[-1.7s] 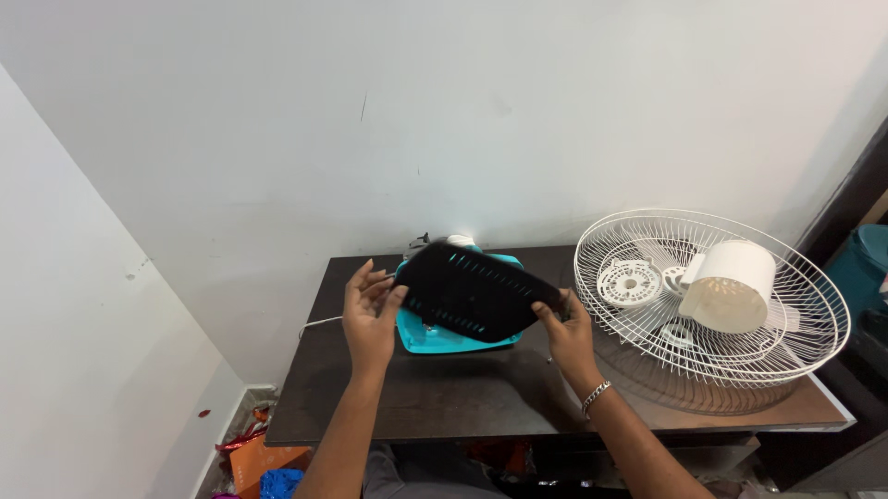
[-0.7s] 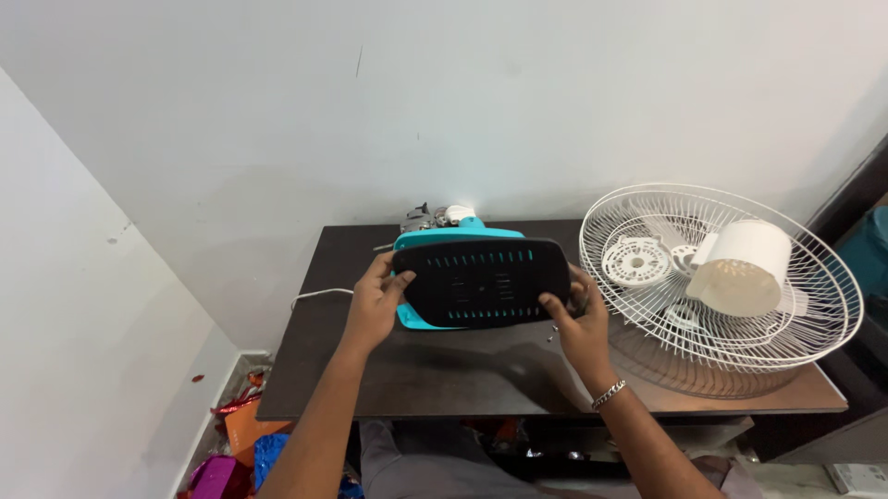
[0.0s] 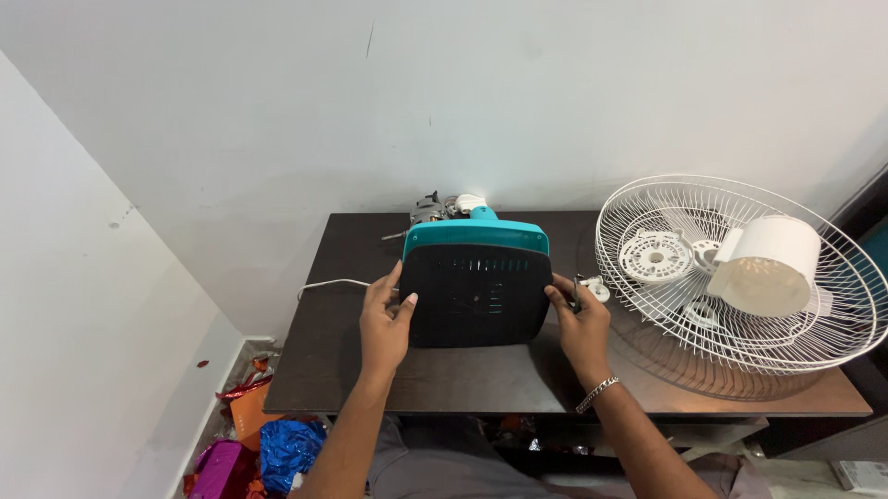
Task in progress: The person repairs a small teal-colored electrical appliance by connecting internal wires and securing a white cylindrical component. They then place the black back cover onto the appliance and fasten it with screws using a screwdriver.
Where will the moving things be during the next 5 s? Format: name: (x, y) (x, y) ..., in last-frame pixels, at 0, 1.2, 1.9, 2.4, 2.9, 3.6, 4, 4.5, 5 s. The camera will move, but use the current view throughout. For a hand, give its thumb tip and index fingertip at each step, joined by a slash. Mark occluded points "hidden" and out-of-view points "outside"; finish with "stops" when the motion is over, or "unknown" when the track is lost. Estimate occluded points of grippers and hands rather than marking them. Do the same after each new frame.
black vented back cover: (476, 295) (476, 274) (480, 273) (480, 278) (482, 277) (478, 277) (481, 278) (480, 278) (488, 279)
green-handled screwdriver: (574, 295) (569, 279) (576, 277) (575, 264) (567, 267) (557, 270) (559, 272) (571, 273) (598, 295)
left hand: (415, 298)/(403, 266) (408, 274)/(401, 260) (413, 267)/(406, 252) (408, 258)/(419, 244) (419, 257)/(421, 270) (457, 282)/(417, 258) (456, 296)/(422, 266) (447, 291)/(416, 261) (505, 257)/(486, 211)
right hand: (548, 289)/(552, 275) (548, 266)/(552, 251) (547, 270)/(554, 260) (547, 259)/(549, 256) (548, 253)/(538, 243) (526, 286)/(537, 259) (528, 293)/(542, 261) (546, 279)/(553, 262) (577, 304)/(575, 297)

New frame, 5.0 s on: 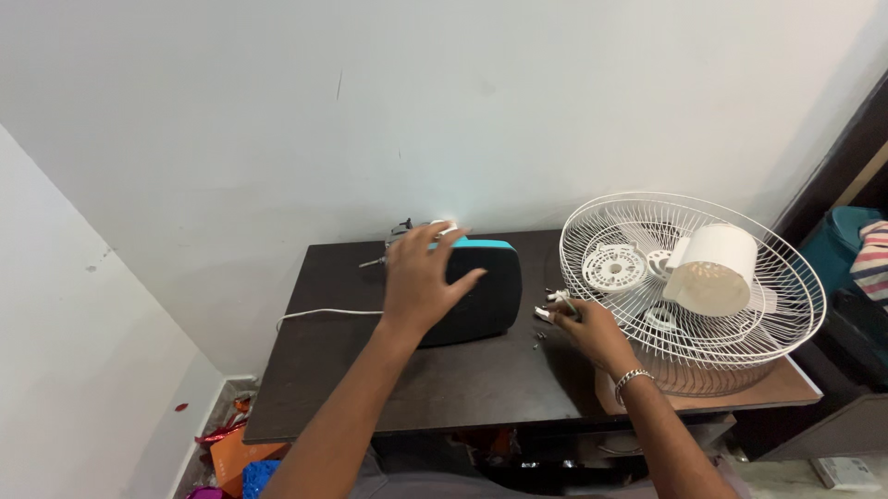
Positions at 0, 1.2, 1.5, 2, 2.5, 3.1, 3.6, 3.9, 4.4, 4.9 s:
green-handled screwdriver: (570, 308) (555, 325) (557, 319) (557, 320) (547, 325) (540, 333) (546, 314) (552, 267) (535, 254) (528, 260)
small metal screw: (540, 337) (540, 337) (540, 337) (540, 337) (540, 337) (533, 308) (527, 284) (523, 268) (511, 256) (511, 257)
left hand: (477, 275)/(456, 233) (515, 276)/(518, 251) (507, 283)/(510, 246) stops
right hand: (551, 318)/(549, 312) (550, 340)/(558, 333) (554, 339)/(564, 330) (554, 338)/(562, 332) (550, 334)/(550, 326) (546, 339)/(546, 335) (547, 322)/(543, 316) (526, 273)/(527, 273) (513, 259)/(517, 256) (515, 262)/(516, 257)

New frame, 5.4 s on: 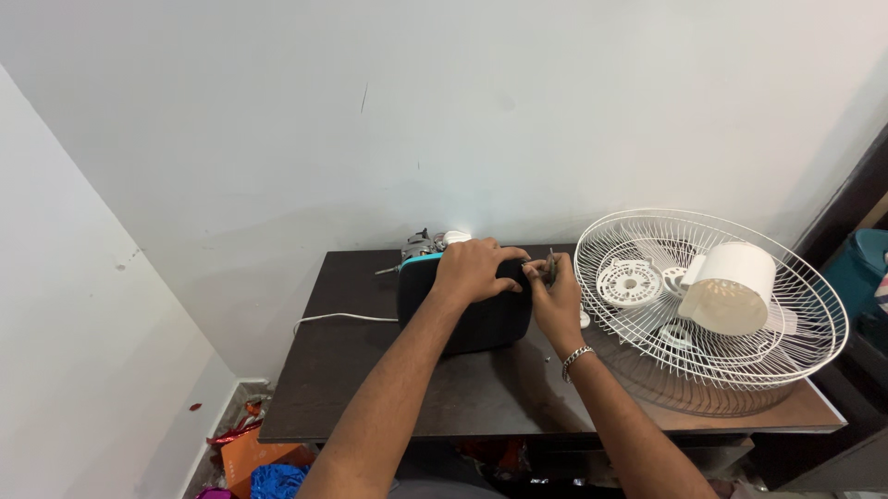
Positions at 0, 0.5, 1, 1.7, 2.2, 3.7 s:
green-handled screwdriver: (551, 268) (546, 265) (555, 267) (551, 296) (548, 289) (537, 281)
left hand: (518, 294)/(521, 254) (519, 292)/(521, 255) (519, 275)/(522, 254) (520, 275)/(522, 257) (523, 276)/(523, 259) (519, 269)/(519, 263)
right hand: (529, 264)/(542, 267) (526, 264)/(540, 270) (532, 261)/(545, 270) (543, 299)/(546, 288) (539, 292)/(542, 277) (531, 283)/(541, 273)

